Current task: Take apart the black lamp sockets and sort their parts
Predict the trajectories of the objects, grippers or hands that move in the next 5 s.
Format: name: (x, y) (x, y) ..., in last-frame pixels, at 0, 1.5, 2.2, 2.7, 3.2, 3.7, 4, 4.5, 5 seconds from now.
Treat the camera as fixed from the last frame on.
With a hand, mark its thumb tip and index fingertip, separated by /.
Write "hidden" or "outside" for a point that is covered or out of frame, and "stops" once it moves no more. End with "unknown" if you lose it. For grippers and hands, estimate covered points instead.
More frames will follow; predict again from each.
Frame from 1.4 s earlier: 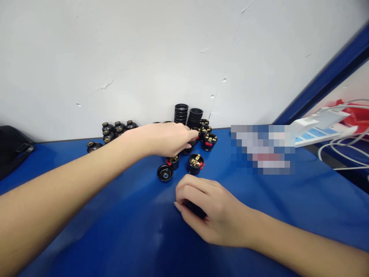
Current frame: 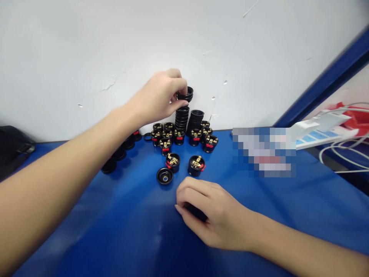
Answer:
short stack of black socket caps: (185, 95) (184, 104) stops
open black socket body with red switch: (172, 162) (172, 162) (174, 157) (178, 144) (180, 146) stops
open black socket body with brass terminals: (196, 165) (196, 165) (193, 164) (192, 160) (194, 149) (195, 147) stops
left hand: (184, 103)/(185, 101) (187, 113)/(195, 100) (172, 158)/(178, 150) (177, 148)/(182, 135) (177, 147)/(180, 142) (180, 148)/(182, 137) (170, 149)/(175, 136) (172, 151)/(178, 141) (172, 155)/(182, 146)
right hand: (183, 204)/(181, 214) (184, 199)/(185, 210) (202, 173)/(198, 173) (199, 169)/(188, 165) (191, 177)/(186, 157) (190, 178)/(184, 160) (190, 180)/(184, 164) (188, 183)/(181, 173) (187, 184)/(181, 174)

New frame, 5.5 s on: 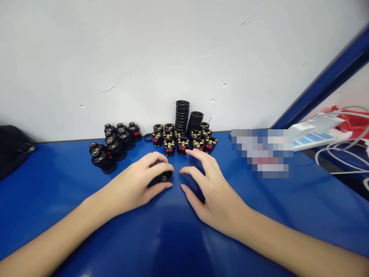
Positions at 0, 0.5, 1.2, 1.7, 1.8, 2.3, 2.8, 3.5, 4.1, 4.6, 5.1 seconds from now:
black socket cap: (164, 175) (161, 163) (174, 177) (174, 179) (174, 179) (174, 179) (173, 178) (174, 179) (173, 159) (187, 88) (180, 99)
black lamp socket with red switch: (135, 132) (135, 132) (135, 132) (135, 132) (135, 132) (135, 132) (135, 132) (133, 134) (140, 153) (150, 160) (150, 160)
left hand: (170, 182)/(175, 173) (162, 172)/(167, 170) (168, 184)/(173, 176) (144, 155)/(143, 145) (135, 149)/(136, 134) (133, 148)/(134, 129) (132, 141)/(138, 128) (127, 136)/(135, 129) (142, 156)/(146, 143) (152, 168)/(156, 151) (152, 168)/(157, 151)
right hand: (188, 183)/(182, 175) (188, 183)/(181, 177) (187, 183)/(177, 175) (183, 187)/(176, 186) (183, 187)/(176, 187) (183, 187)/(175, 188) (183, 187)/(174, 188) (183, 188)/(175, 191) (184, 167)/(175, 169) (193, 93)/(187, 94) (186, 102)/(180, 103)

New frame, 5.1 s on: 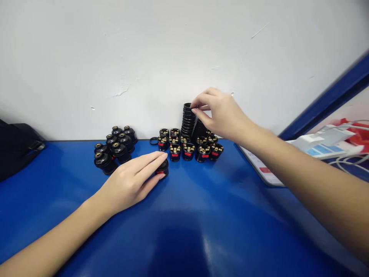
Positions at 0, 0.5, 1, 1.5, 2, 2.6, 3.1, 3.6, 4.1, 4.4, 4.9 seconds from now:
black lamp socket with red switch: (162, 167) (159, 168) (177, 182) (177, 193) stops
black threaded ring: hidden hidden (188, 182) (187, 194) (189, 194) (188, 191) (189, 193) (189, 193) (189, 190) stops
black socket cap: hidden hidden (163, 179) (165, 193) stops
left hand: (160, 174)/(168, 157) (163, 174)/(167, 162) (174, 188)/(178, 172) (175, 198)/(177, 196) (177, 204)/(180, 191) (176, 202)/(178, 188) stops
right hand: (196, 110)/(190, 111) (191, 146)/(187, 142) (180, 187)/(180, 182) (185, 205)/(181, 188) (186, 203)/(182, 179) (185, 205)/(184, 179) (188, 207)/(184, 176) (188, 208)/(185, 176) (188, 204)/(185, 184) (188, 204)/(186, 183) (187, 202)/(187, 187)

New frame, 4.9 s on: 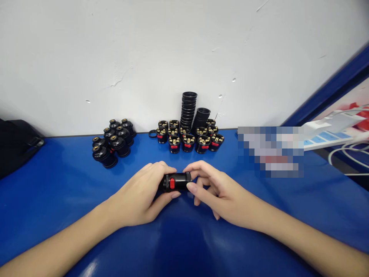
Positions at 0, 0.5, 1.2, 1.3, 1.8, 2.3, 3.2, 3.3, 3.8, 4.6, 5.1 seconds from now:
black threaded ring: (189, 178) (188, 180) (189, 179) (191, 180) (190, 178) (190, 178) (191, 180) (190, 178) (189, 178) (194, 179) (192, 170)
left hand: (175, 192)/(178, 176) (175, 190)/(177, 175) (175, 190)/(177, 175) (175, 190)/(177, 175) (175, 189)/(176, 175) (175, 190)/(176, 176) (176, 190)/(175, 177) (176, 190)/(175, 177) (174, 189)/(175, 176) (172, 185)/(171, 171) (185, 208)/(180, 179)
right hand: (185, 189)/(185, 176) (188, 189)/(191, 171) (189, 184)/(190, 167) (189, 187)/(190, 167) (188, 188)/(189, 172) (186, 190)/(186, 172) (188, 190)/(189, 173) (187, 187)/(188, 174) (191, 186)/(187, 174) (190, 184)/(185, 171) (188, 198)/(178, 181)

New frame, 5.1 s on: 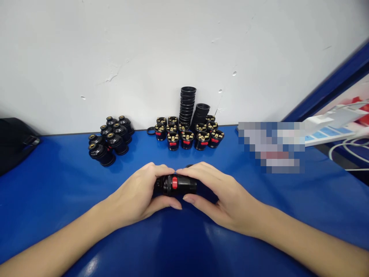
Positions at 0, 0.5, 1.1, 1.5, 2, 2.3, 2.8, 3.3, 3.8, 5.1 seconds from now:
black lamp socket with red switch: (180, 184) (183, 184) (181, 188) (181, 188) (180, 183) (181, 182) (181, 182) (180, 181) (180, 181) (179, 193)
black socket cap: (163, 184) (168, 183) (165, 186) (166, 185) (165, 180) (165, 181) (165, 179) (162, 178) (163, 178) (141, 142)
left hand: (183, 206)/(177, 176) (185, 206)/(176, 175) (178, 198)/(166, 193) (172, 184)/(168, 187) (172, 186)/(169, 182) (174, 194)/(177, 170) (176, 185)/(176, 180) (174, 185)/(176, 179) (174, 182)/(172, 181) (144, 145)/(144, 148)
right hand: (186, 196)/(175, 179) (186, 195)/(175, 180) (184, 200)/(175, 186) (184, 199)/(175, 181) (186, 192)/(174, 175) (188, 188)/(175, 171) (188, 188)/(177, 175) (188, 191)/(178, 176) (201, 189)/(194, 210) (187, 206)/(182, 183)

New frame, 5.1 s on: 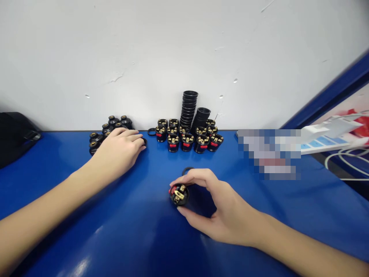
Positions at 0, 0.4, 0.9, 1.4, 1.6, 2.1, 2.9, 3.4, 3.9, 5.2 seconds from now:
black lamp socket with red switch: (179, 194) (179, 192) (180, 189) (180, 182) (180, 182) (160, 150) (164, 142) stops
black threaded ring: (188, 171) (188, 171) (188, 171) (188, 171) (188, 171) (194, 173) (186, 175) (147, 130) (154, 128) (154, 129)
black socket cap: (143, 142) (142, 132) (141, 128) (143, 129) stops
black lamp socket with brass-tipped cap: (95, 148) (95, 148) (95, 148) (95, 148) (95, 148) (95, 148) (95, 148) hidden hidden (132, 169)
left hand: (145, 146)/(144, 148) (142, 132)/(139, 134) (139, 128)/(137, 130) (158, 134)/(160, 131) (179, 184)/(196, 172) (160, 155)/(169, 146) (173, 181)/(183, 182) (147, 134)/(147, 136) (154, 129)/(154, 131) (144, 158)/(135, 159)
right hand: (185, 207)/(181, 184) (186, 204)/(177, 183) (183, 200)/(180, 176) (184, 195)/(185, 172) (190, 184)/(189, 176) (194, 179)/(189, 181) (192, 182)/(186, 185) (189, 196)/(184, 187) (188, 199)/(182, 192) (187, 199)/(179, 187)

